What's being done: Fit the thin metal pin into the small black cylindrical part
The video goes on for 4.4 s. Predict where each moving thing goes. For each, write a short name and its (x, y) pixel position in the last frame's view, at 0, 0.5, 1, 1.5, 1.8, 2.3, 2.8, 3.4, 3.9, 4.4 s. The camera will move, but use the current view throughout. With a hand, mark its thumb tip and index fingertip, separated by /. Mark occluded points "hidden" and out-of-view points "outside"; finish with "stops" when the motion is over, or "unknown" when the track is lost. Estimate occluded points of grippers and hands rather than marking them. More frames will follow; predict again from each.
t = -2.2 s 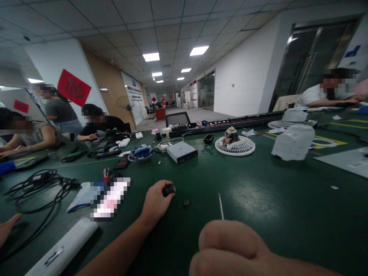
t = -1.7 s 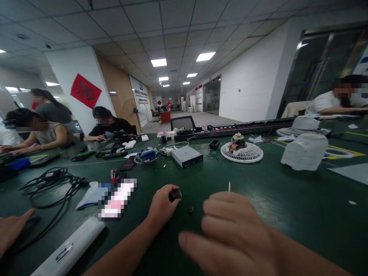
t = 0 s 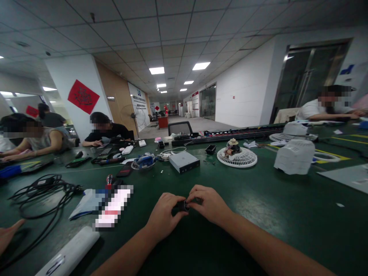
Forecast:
small black cylindrical part: (181, 205) (181, 212) (180, 207) (173, 201) (176, 204) (174, 201) (174, 202) (173, 200) (175, 202) (172, 201)
thin metal pin tool with red handle: hidden hidden hidden (198, 186) (191, 191) (190, 192) (190, 194) (189, 191) (189, 192) (213, 184)
small round metal cap: (186, 205) (183, 203) (181, 201) (179, 199) (181, 201) (180, 199) (180, 200) (179, 197) (181, 199) (183, 197)
left hand: (186, 214)/(186, 202) (188, 220)/(189, 209) (184, 212)/(187, 204) (179, 204)/(178, 194) (181, 207)/(182, 198) (180, 205)/(181, 196) (179, 206)/(180, 195) (178, 204)/(179, 194) (177, 206)/(180, 195) (174, 204)/(176, 193)
right hand: (190, 204)/(186, 205) (191, 209)/(190, 210) (190, 205)/(187, 197) (205, 174)/(200, 182) (195, 183)/(192, 187) (195, 184)/(192, 188) (194, 184)/(191, 189) (193, 186)/(191, 190) (191, 188)/(189, 191) (196, 194)/(187, 193)

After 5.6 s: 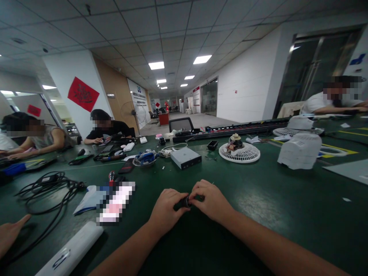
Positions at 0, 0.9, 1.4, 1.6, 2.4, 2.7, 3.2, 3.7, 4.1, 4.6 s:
small black cylindrical part: (183, 202) (176, 193) (175, 193) (176, 193) (175, 196) (175, 196) (179, 200) stops
thin metal pin tool with red handle: (213, 183) (193, 186) (193, 184) (193, 184) (197, 187) (221, 187) (216, 185) (212, 184) (213, 184) hidden
small round metal cap: (187, 201) (181, 190) (180, 190) (181, 190) (190, 197) (190, 197) (188, 197) (187, 198) stops
left hand: (188, 209)/(190, 197) (179, 197)/(181, 185) (179, 197)/(180, 185) (179, 197)/(181, 185) (176, 200)/(180, 188) (176, 200)/(180, 188) (181, 203)/(185, 193) (184, 203)/(186, 193) stops
right hand: (191, 201)/(191, 202) (198, 181)/(195, 185) (197, 179)/(195, 183) (196, 180)/(194, 183) (200, 177)/(199, 184) (193, 194)/(190, 189) (189, 198)/(188, 197) (188, 202)/(184, 200) (190, 197)/(187, 199) (189, 203)/(185, 202)

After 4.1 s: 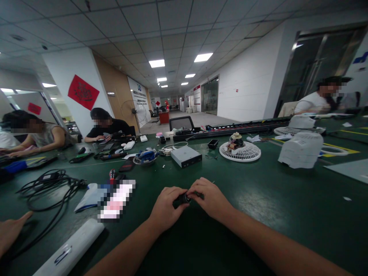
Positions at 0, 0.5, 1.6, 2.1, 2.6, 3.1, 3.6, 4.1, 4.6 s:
small black cylindrical part: (181, 200) (180, 201) (184, 204) (182, 202) (182, 202) (178, 196) (179, 198) (175, 191) (180, 196)
thin metal pin tool with red handle: (213, 182) hidden hidden (206, 179) (209, 179) (209, 176) (209, 176) (199, 195) (200, 187)
small round metal cap: (187, 197) (186, 198) (189, 202) (189, 201) (189, 200) (185, 193) (185, 194) (181, 188) (186, 193)
left hand: (187, 204)/(188, 193) (185, 204)/(187, 193) (191, 211)/(194, 200) (189, 209)/(191, 198) (189, 208)/(191, 196) (185, 201)/(187, 189) (186, 202)/(187, 191) (181, 195)/(181, 184) (185, 200)/(186, 188)
right hand: (190, 196)/(187, 197) (189, 201)/(186, 200) (194, 206)/(190, 207) (196, 203)/(191, 205) (195, 202)/(190, 203) (191, 203)/(185, 198) (192, 203)/(185, 200) (212, 178)/(200, 182) (207, 176)/(202, 182)

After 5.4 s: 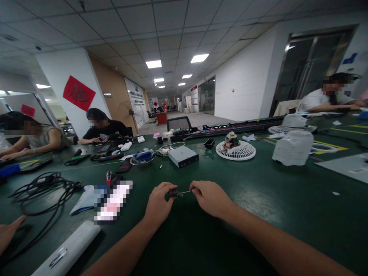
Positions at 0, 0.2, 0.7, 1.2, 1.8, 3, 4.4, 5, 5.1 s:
small black cylindrical part: (173, 192) (172, 194) (168, 192) (170, 192) (177, 198) (180, 200) (172, 195) stops
thin metal pin tool with red handle: (188, 192) (188, 189) (184, 190) (195, 186) (198, 184) (190, 187) (189, 190) stops
left hand: (173, 196)/(178, 187) (175, 197)/(179, 188) (170, 195)/(171, 185) (172, 196)/(175, 187) (182, 202)/(186, 191) (183, 206)/(186, 193) (175, 199)/(177, 191) stops
right hand: (194, 189)/(191, 192) (193, 188)/(191, 191) (183, 200)/(188, 199) (189, 193)/(199, 193) (187, 196)/(199, 191) (187, 198)/(193, 198) (192, 190)/(191, 194) (192, 190)/(190, 193) (192, 192)/(190, 196)

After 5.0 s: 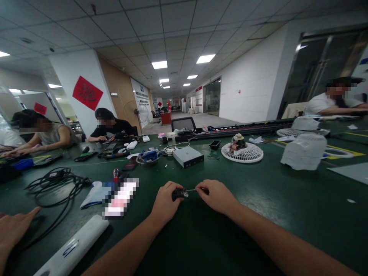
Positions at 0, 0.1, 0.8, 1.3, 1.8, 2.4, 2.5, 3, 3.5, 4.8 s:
small black cylindrical part: (178, 194) (179, 194) (175, 192) (185, 200) (185, 202) (185, 203) (186, 203) (187, 199) (177, 188) (176, 192)
thin metal pin tool with red handle: (194, 189) (195, 192) (197, 181) (202, 184) (197, 187) (193, 189) (193, 188) (193, 188) (194, 186) (189, 204)
small round metal cap: (186, 194) (189, 196) (193, 193) (192, 197) (191, 200) (190, 203) (190, 203) (191, 199) (181, 188) hidden
left hand: (180, 198)/(183, 190) (181, 198)/(184, 191) (177, 196)/(179, 185) (189, 206)/(193, 193) (192, 207)/(194, 195) (190, 205)/(195, 199) (190, 205)/(196, 200) (189, 203)/(191, 194) (180, 193)/(180, 184) (178, 196)/(179, 188)
right hand: (198, 190)/(196, 193) (198, 192)/(196, 196) (196, 192)/(202, 192) (196, 195)/(207, 195) (194, 202)/(205, 200) (192, 203)/(202, 202) (192, 204)/(202, 202) (190, 198)/(199, 202) (198, 187)/(193, 187) (192, 216)/(189, 210)

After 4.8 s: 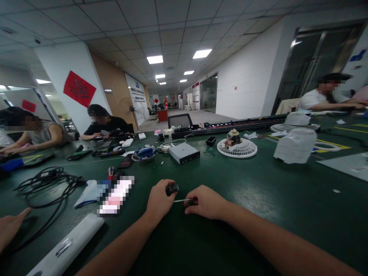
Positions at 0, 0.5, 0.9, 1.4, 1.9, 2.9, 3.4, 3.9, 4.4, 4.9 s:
small black cylindrical part: (172, 189) (179, 196) (179, 194) (180, 193) (181, 196) (171, 183) (174, 188) (172, 188) (175, 190) (178, 193)
thin metal pin tool with red handle: (185, 200) (189, 190) (187, 191) (190, 188) (186, 187) (190, 182) (189, 185) (194, 193) (190, 180) (193, 176)
small round metal cap: hidden hidden hidden (186, 191) (187, 195) (175, 182) (194, 209) (189, 200) (184, 191) (187, 190)
left hand: (174, 192)/(175, 184) (184, 200)/(186, 191) (185, 199)/(186, 189) (185, 199)/(185, 189) (186, 202)/(188, 192) (174, 188)/(174, 179) (177, 193)/(180, 184) (174, 192)/(176, 183) (178, 195)/(179, 187) (181, 198)/(183, 190)
right hand: (187, 212)/(185, 205) (188, 194)/(187, 192) (189, 192)/(185, 191) (187, 190)/(189, 190) (187, 194)/(189, 196) (194, 183)/(192, 185) (192, 188)/(191, 190) (204, 223)/(203, 210) (191, 191)/(196, 195) (191, 189)/(199, 191)

